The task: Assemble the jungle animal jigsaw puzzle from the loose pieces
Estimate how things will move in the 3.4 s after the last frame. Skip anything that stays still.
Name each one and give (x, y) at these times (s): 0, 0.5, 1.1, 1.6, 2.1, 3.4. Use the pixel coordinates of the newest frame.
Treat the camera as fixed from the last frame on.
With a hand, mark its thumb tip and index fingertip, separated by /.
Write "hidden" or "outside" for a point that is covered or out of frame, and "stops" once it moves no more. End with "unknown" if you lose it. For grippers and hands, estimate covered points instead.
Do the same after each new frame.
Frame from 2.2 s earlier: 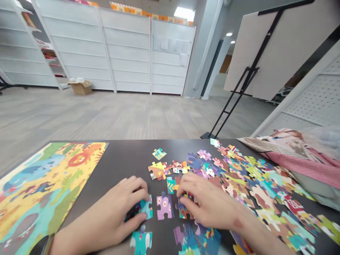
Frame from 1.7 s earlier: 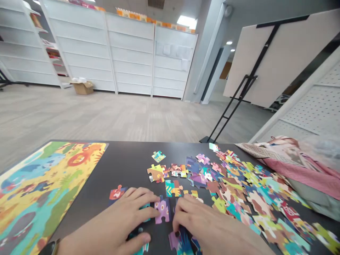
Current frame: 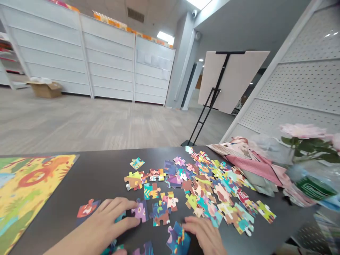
blue puzzle piece with orange squiggle: hidden hidden (161, 201) (128, 200) (125, 194) (125, 194)
yellow and brown puzzle piece: (134, 180) (134, 180) (134, 180) (134, 180) (141, 167) (140, 167)
teal and orange striped puzzle piece: (151, 191) (151, 191) (151, 191) (151, 191) (151, 191) (157, 183)
left hand: (119, 245)/(140, 225) outside (108, 219)/(115, 204) (102, 233)/(116, 213) (111, 213)/(125, 201) (110, 213)/(128, 194)

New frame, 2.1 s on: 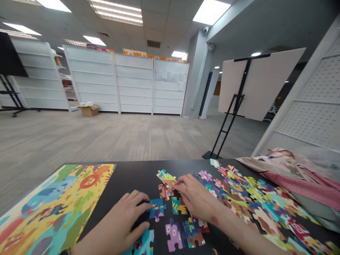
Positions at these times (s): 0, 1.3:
teal and orange striped puzzle piece: (179, 205) (185, 199)
right hand: (183, 196)/(171, 195) (193, 203)/(189, 198)

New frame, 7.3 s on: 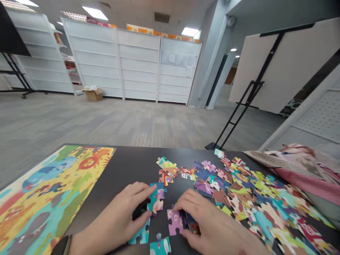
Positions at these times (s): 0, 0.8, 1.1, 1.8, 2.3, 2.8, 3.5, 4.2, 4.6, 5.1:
purple spotted puzzle piece: (175, 222) (176, 216) (177, 216) (178, 223) (178, 216) (177, 219) (176, 217) (184, 214) (181, 209) (176, 218)
teal and pink puzzle piece: (156, 201) (161, 213) (162, 213) (161, 225) (159, 218) (159, 219) stops
left hand: (146, 209)/(161, 191) (152, 221)/(166, 214) (151, 224)/(165, 213) (148, 237)/(161, 224) (148, 226)/(162, 207) (147, 226)/(162, 208) (147, 227)/(162, 216) unknown
right hand: (187, 231)/(175, 218) (186, 225)/(178, 223) (187, 226)/(179, 222) (193, 237)/(181, 220) (185, 231)/(179, 209) (192, 229)/(172, 211) (183, 231)/(175, 215) (196, 228)/(183, 211) (191, 219)/(179, 209) (184, 232)/(174, 222)

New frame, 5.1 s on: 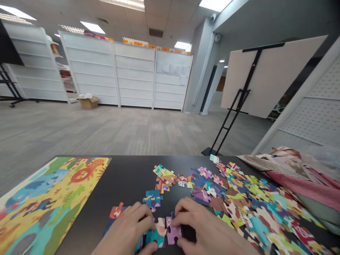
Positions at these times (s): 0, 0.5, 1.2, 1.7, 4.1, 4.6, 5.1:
purple spotted puzzle piece: (173, 230) (173, 232) (174, 233) (176, 236) hidden hidden (177, 225)
navy and teal puzzle piece: hidden hidden hidden hidden hidden (275, 188) (244, 199)
left hand: (149, 243)/(153, 236) (151, 251)/(162, 237) (146, 248)/(163, 241) (147, 249)/(163, 238) unknown
right hand: (182, 245)/(171, 234) (181, 247)/(169, 244) (183, 246)/(173, 249) (184, 246)/(173, 241) (293, 211)/(285, 210) (268, 185)/(268, 180) unknown

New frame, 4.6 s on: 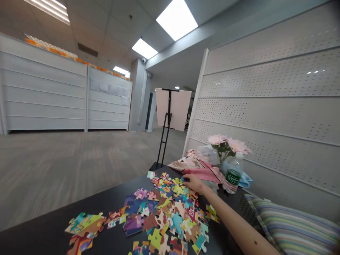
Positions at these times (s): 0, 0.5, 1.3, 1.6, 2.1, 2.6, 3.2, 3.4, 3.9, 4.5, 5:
navy and teal puzzle piece: (185, 180) (168, 199) outside outside outside outside outside outside outside outside outside

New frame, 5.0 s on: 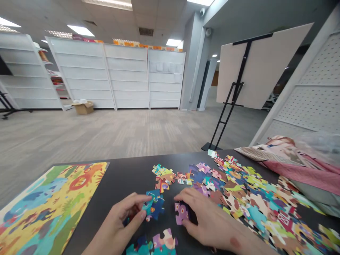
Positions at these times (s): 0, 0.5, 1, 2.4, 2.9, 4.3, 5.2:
purple spotted puzzle piece: (181, 213) (185, 216) (185, 216) (179, 215) (181, 217) (178, 210) (178, 201)
teal and pink puzzle piece: (164, 244) (164, 244) (164, 244) (164, 244) (164, 244) (164, 244) (169, 239)
navy and teal puzzle piece: (154, 208) (156, 212) (173, 207) (168, 217) (168, 218) (155, 221) (151, 219)
left hand: (145, 208)/(149, 203) (151, 217)/(152, 205) (159, 242)/(166, 221) (165, 237)/(172, 226) (152, 221)/(158, 207) (154, 218)/(156, 205) (149, 214)/(148, 211)
right hand: (189, 222)/(174, 203) (173, 231)/(164, 214) (180, 199)/(170, 195) (188, 226)/(178, 222) (192, 226)/(178, 216) (180, 221)/(170, 201) (182, 244)/(174, 235)

